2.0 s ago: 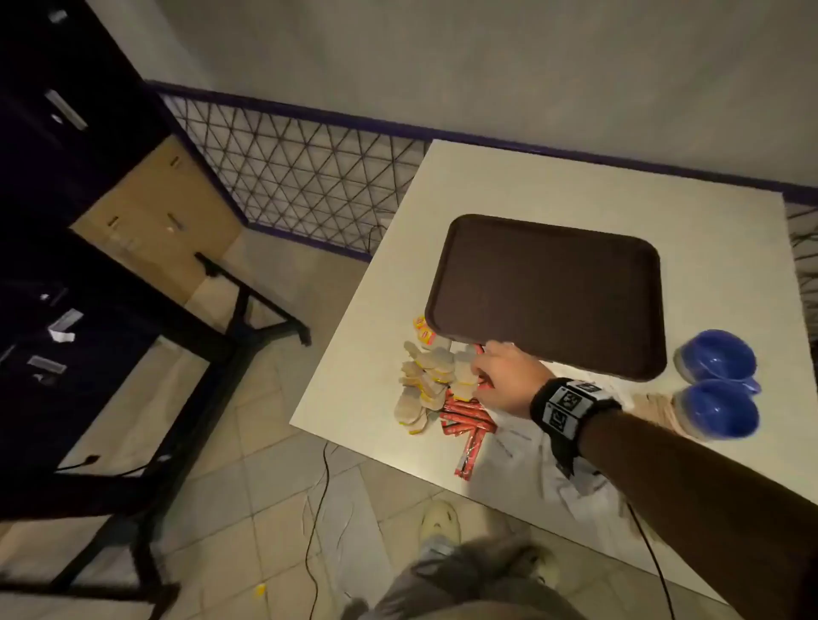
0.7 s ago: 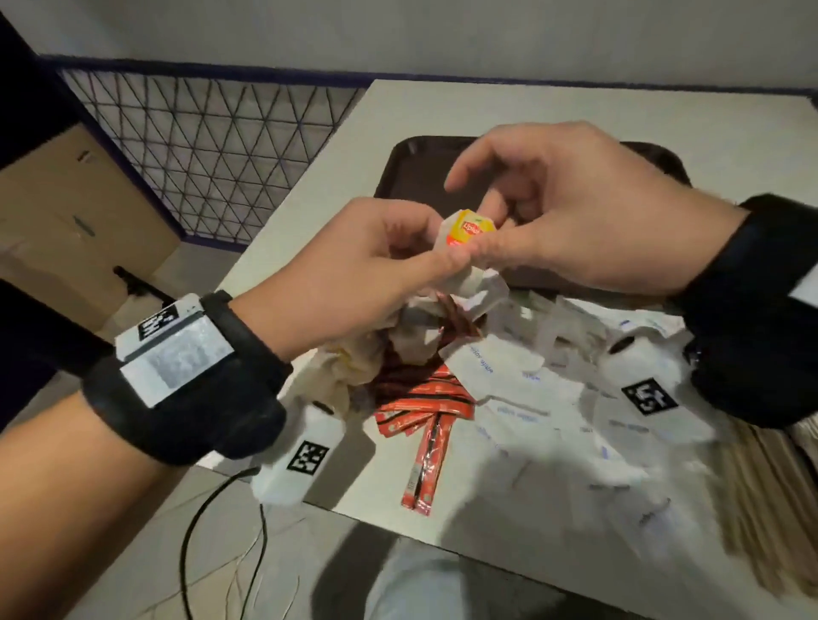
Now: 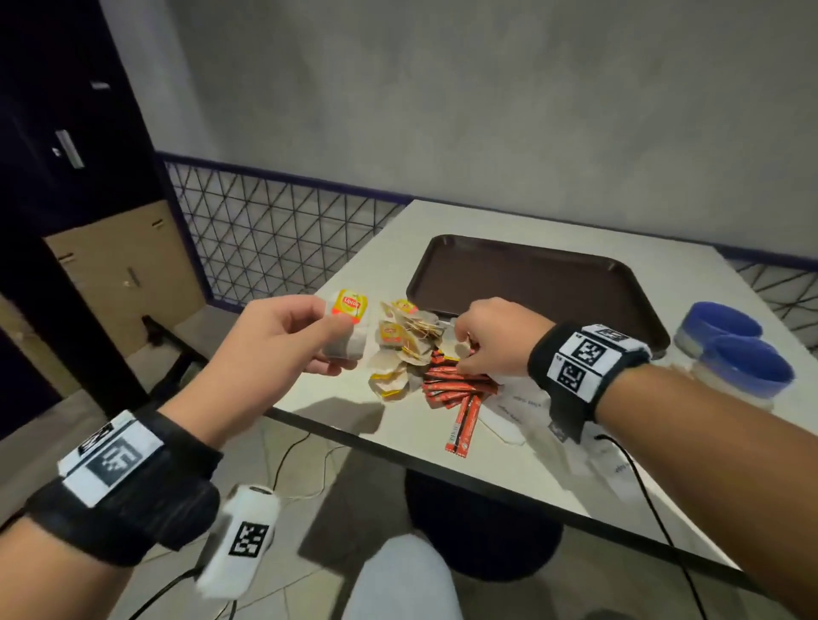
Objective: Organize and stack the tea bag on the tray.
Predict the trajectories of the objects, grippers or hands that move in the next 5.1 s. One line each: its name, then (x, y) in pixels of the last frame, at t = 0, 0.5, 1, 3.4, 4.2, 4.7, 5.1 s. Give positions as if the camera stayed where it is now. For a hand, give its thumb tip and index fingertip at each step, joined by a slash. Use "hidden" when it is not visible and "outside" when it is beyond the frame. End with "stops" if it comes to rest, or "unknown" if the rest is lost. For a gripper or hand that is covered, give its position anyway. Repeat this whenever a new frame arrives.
Lipton tea bag: (345, 325) (390, 313) (469, 264) hidden (446, 239) stops
Lipton tea bag: (454, 343) (476, 317) (484, 269) hidden (446, 242) stops
small bunch of Lipton tea bags: hidden hidden hidden hidden (432, 306) (489, 296) (468, 350)
left hand: (347, 320)/(348, 345) (369, 305)/(370, 324) (485, 249)/(486, 267) unknown
right hand: (454, 362)/(458, 343) (466, 296)/(473, 305) (498, 235)/(484, 218) unknown

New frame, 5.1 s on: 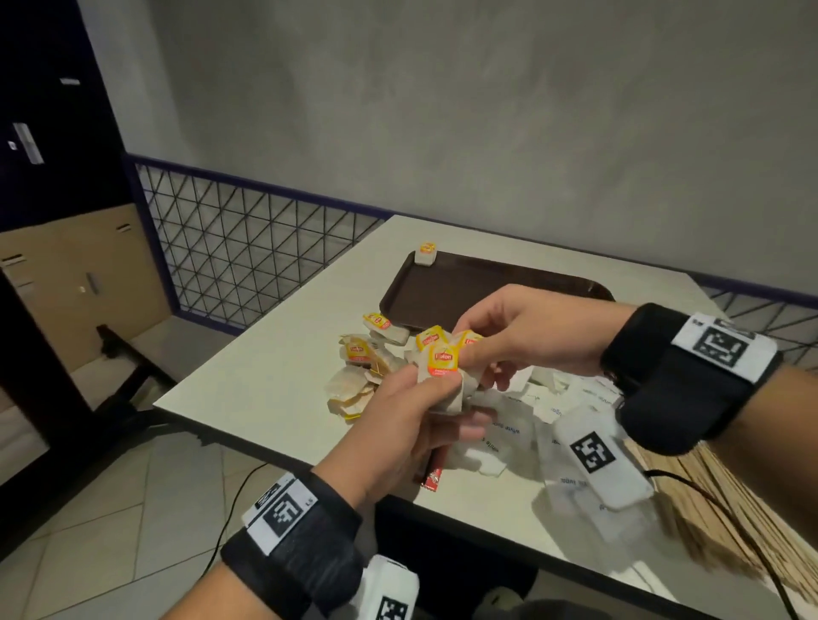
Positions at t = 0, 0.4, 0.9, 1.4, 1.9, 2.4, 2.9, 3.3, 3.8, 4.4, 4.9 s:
small bunch of Lipton tea bags: (441, 368) (410, 380) (411, 388) (406, 389) (399, 401) (396, 398) (364, 380) (294, 345) (308, 341) hidden hidden
Lipton tea bag: (469, 352) (441, 366) (445, 370) (461, 363) (415, 401) (415, 404) (455, 323) (445, 248) (437, 258) hidden hidden
left hand: (461, 372)/(466, 367) (422, 385)/(434, 396) (409, 392)/(426, 391) (391, 399)/(416, 388) (366, 344)/(431, 377) (369, 348)/(428, 384) (358, 394)/(379, 394) (293, 344)/(320, 372) (316, 353)/(332, 360) unknown
right hand: (456, 360)/(450, 364) (433, 368)/(432, 357) (435, 373)/(436, 368) (464, 367)/(468, 363) (408, 405)/(401, 377) (401, 404)/(411, 390) (446, 326)/(448, 307) (439, 245)/(439, 237) (430, 253)/(429, 250) unknown

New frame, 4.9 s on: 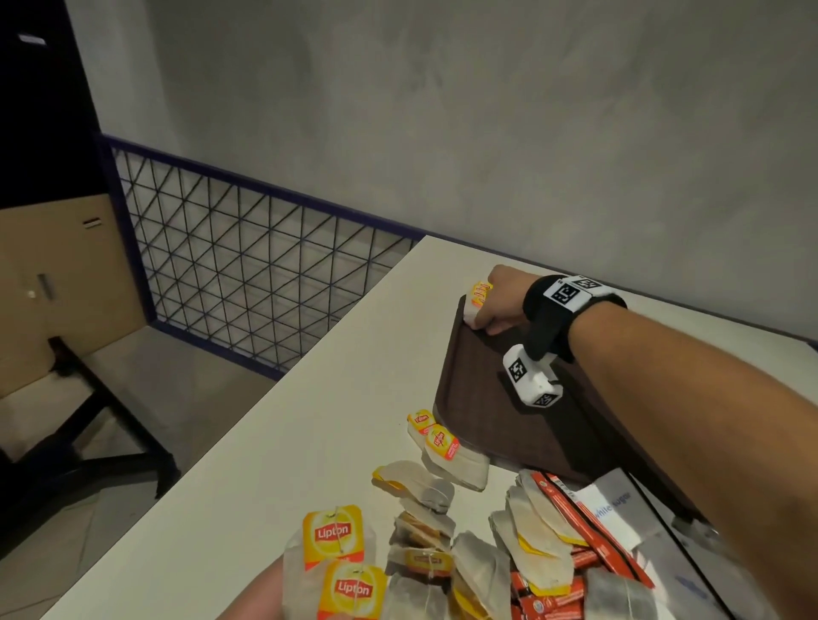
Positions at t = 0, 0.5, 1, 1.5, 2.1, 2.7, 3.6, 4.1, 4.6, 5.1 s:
small bunch of Lipton tea bags: hidden (342, 592) outside outside outside outside outside (522, 316) (475, 320) hidden

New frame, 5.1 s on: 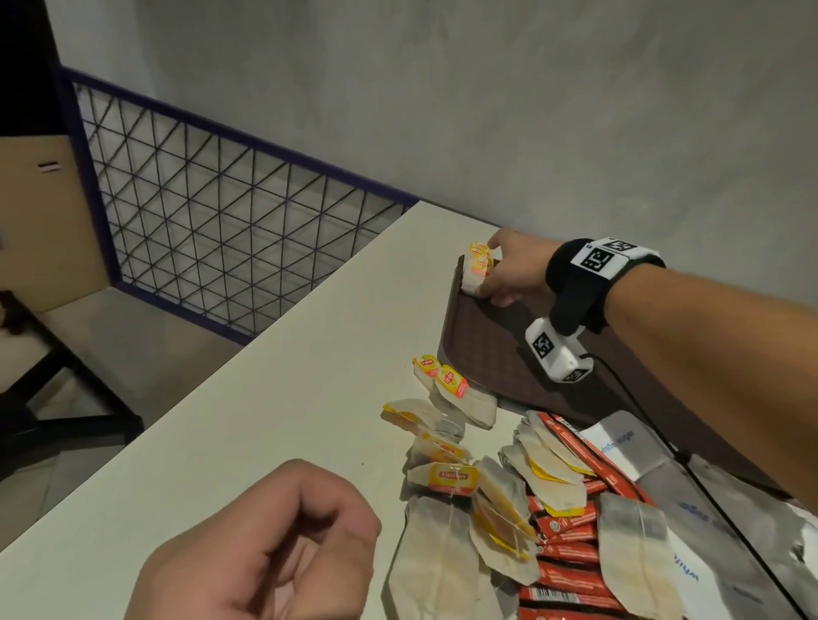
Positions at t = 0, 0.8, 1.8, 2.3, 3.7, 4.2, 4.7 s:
Lipton tea bag: (638, 556) (638, 556) (675, 551) outside (448, 527) (448, 602) (446, 590)
Lipton tea bag: hidden hidden hidden hidden outside (476, 614) (462, 598)

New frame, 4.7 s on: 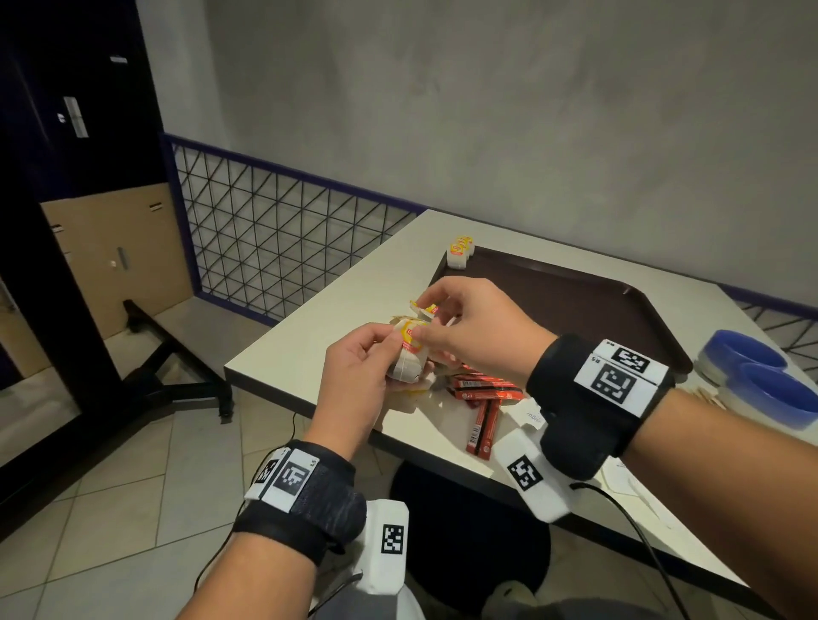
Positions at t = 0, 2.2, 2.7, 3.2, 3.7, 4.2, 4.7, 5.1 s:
Lipton tea bag: (406, 353) (462, 261) (458, 260) hidden hidden hidden (460, 261) (460, 261)
Lipton tea bag: (410, 350) (456, 260) (454, 260) hidden hidden hidden (459, 263) (459, 263)
pair of Lipton tea bags: (432, 312) (432, 312) (432, 312) (432, 312) (422, 311) (413, 312) (498, 285) (582, 441)
right hand: (410, 329)/(417, 307) (459, 268)/(467, 256) (455, 257)/(463, 244) (434, 291)/(408, 295) (419, 299)/(410, 296) (405, 307)/(401, 302) (507, 276)/(507, 276) (584, 434)/(575, 438)

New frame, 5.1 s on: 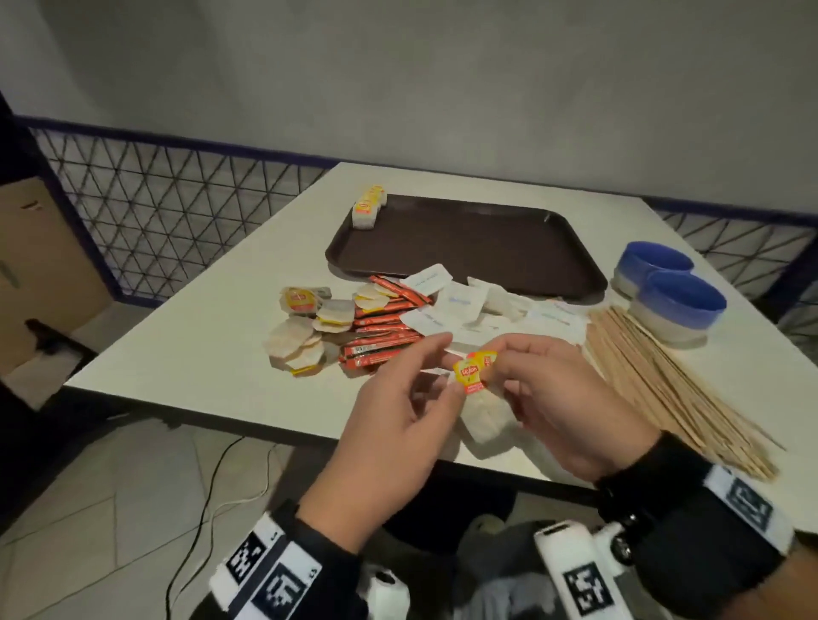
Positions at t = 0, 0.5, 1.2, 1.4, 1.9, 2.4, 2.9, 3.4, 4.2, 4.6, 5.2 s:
pair of Lipton tea bags: (481, 390) (476, 387) (466, 393) (469, 388) (470, 395) (469, 396) (474, 392) (479, 394) (470, 390) (471, 409) (477, 392)
left hand: (462, 383)/(457, 334) (469, 386)/(475, 356) (449, 368)/(464, 376) (461, 387)/(469, 379) (459, 399)/(470, 394) (457, 387)/(470, 398) (456, 386)/(467, 390) (470, 387)/(478, 407) (452, 370)/(469, 393) (465, 383)/(490, 422) (461, 380)/(474, 409)
right hand: (482, 381)/(478, 386) (478, 392)/(479, 362) (483, 384)/(473, 373) (489, 379)/(476, 370) (485, 380)/(474, 367) (491, 374)/(475, 365) (489, 385)/(485, 359) (491, 382)/(488, 360) (494, 389)/(485, 391) (485, 383)/(477, 381) (515, 367)/(506, 356)

